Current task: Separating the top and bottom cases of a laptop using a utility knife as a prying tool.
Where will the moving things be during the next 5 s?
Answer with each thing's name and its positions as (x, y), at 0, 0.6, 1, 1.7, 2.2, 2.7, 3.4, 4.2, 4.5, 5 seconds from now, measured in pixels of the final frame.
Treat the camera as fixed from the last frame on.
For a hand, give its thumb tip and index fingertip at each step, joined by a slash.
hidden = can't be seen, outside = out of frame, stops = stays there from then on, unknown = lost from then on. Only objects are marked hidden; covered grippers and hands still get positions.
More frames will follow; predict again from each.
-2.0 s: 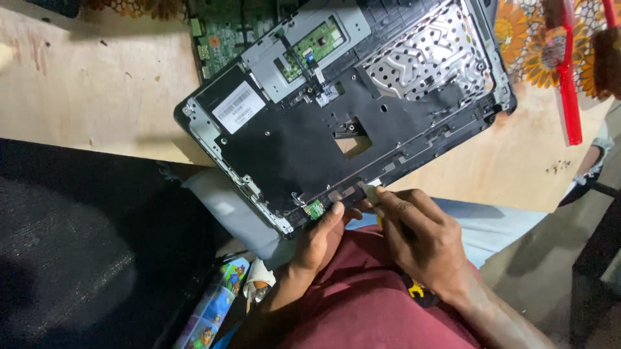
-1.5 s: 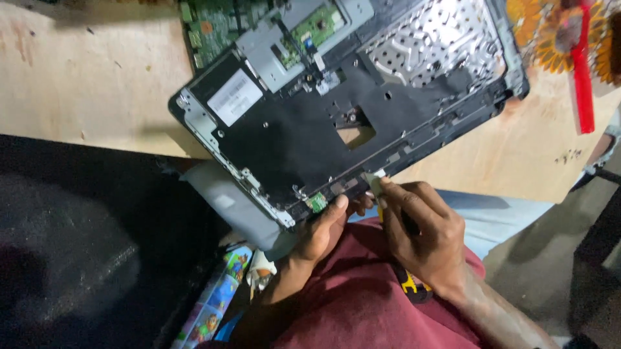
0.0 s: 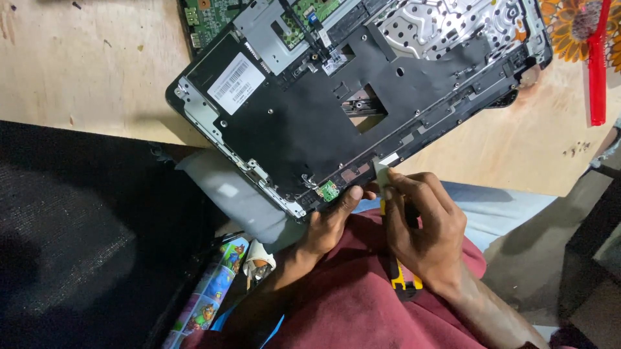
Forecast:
yellow and black utility knife: (394, 231) (396, 229) (399, 230) (393, 225) (396, 228) (397, 227) (394, 228) (393, 222) (393, 219) (398, 215)
left hand: (362, 192)/(380, 191) (378, 199)/(388, 198) (375, 192)/(390, 192) (383, 193)/(393, 190) (379, 191)/(391, 190) (380, 192)/(393, 191) (373, 189)/(391, 188) (368, 190)/(388, 190) (380, 190)/(388, 182) (364, 198)/(379, 184)
right hand: (391, 187)/(387, 180) (399, 183)/(396, 178) (400, 183)/(400, 179) (395, 182)/(394, 175) (401, 182)/(395, 179) (400, 181)/(395, 178) (397, 183)/(393, 180) (398, 177)/(393, 177) (397, 175)/(392, 175) (392, 175)/(388, 179)

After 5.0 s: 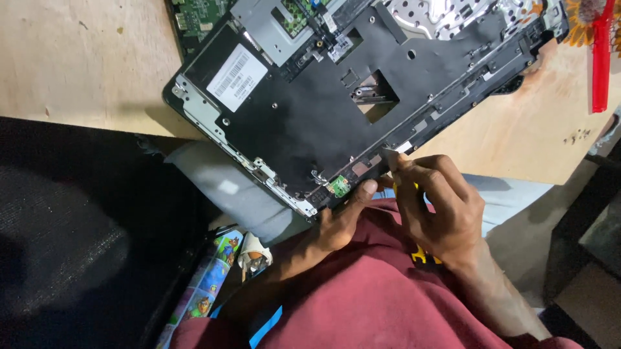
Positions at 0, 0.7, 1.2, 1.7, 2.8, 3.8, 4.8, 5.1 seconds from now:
black laptop top case: (363, 66) (362, 67) (359, 66) (358, 69) (337, 72) (330, 78) stops
yellow and black utility knife: (408, 209) (407, 214) (405, 213) (428, 203) (472, 145) (473, 115) (467, 121) (453, 130)
left hand: (368, 191)/(383, 177) (371, 183)/(393, 183) (377, 189)/(390, 190) (364, 189)/(395, 189) (348, 186)/(379, 179) (346, 189)/(364, 170) (347, 189)/(365, 165) (344, 188)/(369, 170)
right hand: (402, 168)/(398, 172) (402, 170)/(400, 174) (399, 168)/(394, 166) (409, 183)/(392, 163) (412, 150)/(392, 143) (410, 141)/(394, 146) (403, 149)/(399, 157) (381, 166)/(372, 163)

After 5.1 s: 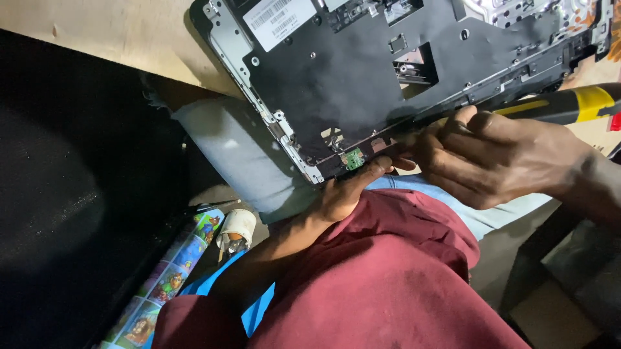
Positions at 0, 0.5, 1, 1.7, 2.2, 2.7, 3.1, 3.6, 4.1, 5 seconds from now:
black laptop top case: (396, 43) (396, 41) (399, 40) (401, 39) (402, 39) (399, 40) (402, 39) (407, 36) (407, 40) (403, 44)
yellow and black utility knife: (524, 111) (511, 115) (509, 132) (521, 119) (525, 130) (526, 108) (536, 132) (535, 160) (481, 205) (427, 210)
left hand: (381, 164)/(409, 150) (379, 166)/(409, 151) (384, 161)/(410, 169) (378, 163)/(411, 156) (382, 164)/(411, 147) (381, 159)/(414, 164) (381, 167)/(407, 145) (378, 164)/(392, 161) (380, 164)/(417, 154) (368, 177)/(371, 160)
right hand: (432, 143)/(422, 139) (438, 134)/(426, 131) (428, 154)/(425, 128) (444, 140)/(436, 125) (448, 140)/(428, 123) (446, 139)/(441, 121) (455, 138)/(443, 126) (460, 142)/(440, 125) (463, 159)/(460, 137) (417, 165)/(417, 149)

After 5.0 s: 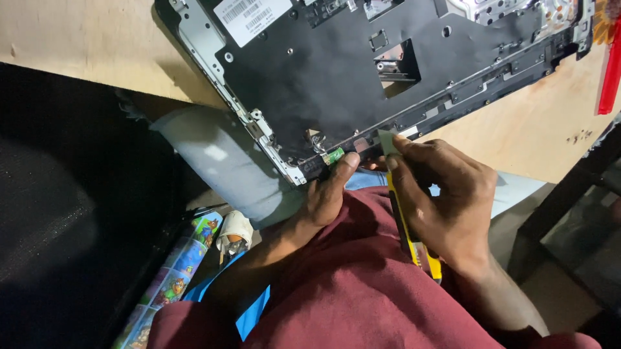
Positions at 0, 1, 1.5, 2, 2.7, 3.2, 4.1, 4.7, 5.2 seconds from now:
black laptop top case: (378, 41) (382, 43) (388, 41) (390, 34) (402, 33) (409, 36) (410, 39) (381, 42) (379, 41)
yellow and black utility knife: (407, 208) (385, 213) (378, 222) (403, 226) (372, 216) (361, 219) (363, 218) (397, 205) (399, 200)
left hand: (351, 176)/(354, 158) (360, 181)/(371, 162) (362, 163)/(372, 169) (373, 160)/(392, 167) (373, 182)/(387, 155) (379, 183)/(391, 158) (372, 190)/(384, 161) (361, 155)/(381, 164) (361, 160)/(345, 129)
right hand: (395, 164)/(394, 148) (385, 167)/(385, 153) (386, 169)/(385, 151) (391, 157)/(397, 130) (369, 151)/(381, 129) (366, 152)/(375, 132) (367, 164)/(375, 137) (388, 159)/(371, 140) (384, 164)/(371, 139)

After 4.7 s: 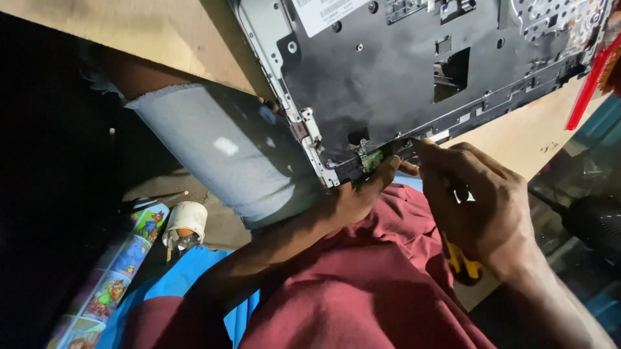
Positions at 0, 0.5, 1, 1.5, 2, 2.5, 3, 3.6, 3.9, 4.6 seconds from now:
black laptop top case: (439, 47) (436, 45) (432, 49) (406, 45) (389, 44) (400, 49) (389, 47) (393, 45) (387, 46) (401, 45)
yellow and black utility knife: (442, 218) (442, 213) (441, 210) (444, 211) (456, 213) (468, 205) (457, 205) (453, 203) stops
left hand: (397, 161)/(414, 172) (394, 166)/(382, 132) (391, 162)/(387, 145) (351, 168)/(359, 150) (347, 173)/(351, 159) (363, 164)/(396, 160) (360, 166)/(359, 158) (361, 170)/(364, 160) (352, 171)/(358, 157) (362, 171)/(374, 158)
right hand: (433, 170)/(420, 150) (424, 174)/(421, 149) (419, 169)/(421, 160) (427, 173)/(426, 158) (435, 177)/(447, 154) (470, 172)/(475, 153) (459, 173)/(462, 157) (456, 168)/(459, 152) (454, 169)/(459, 154) (462, 165)/(461, 152)

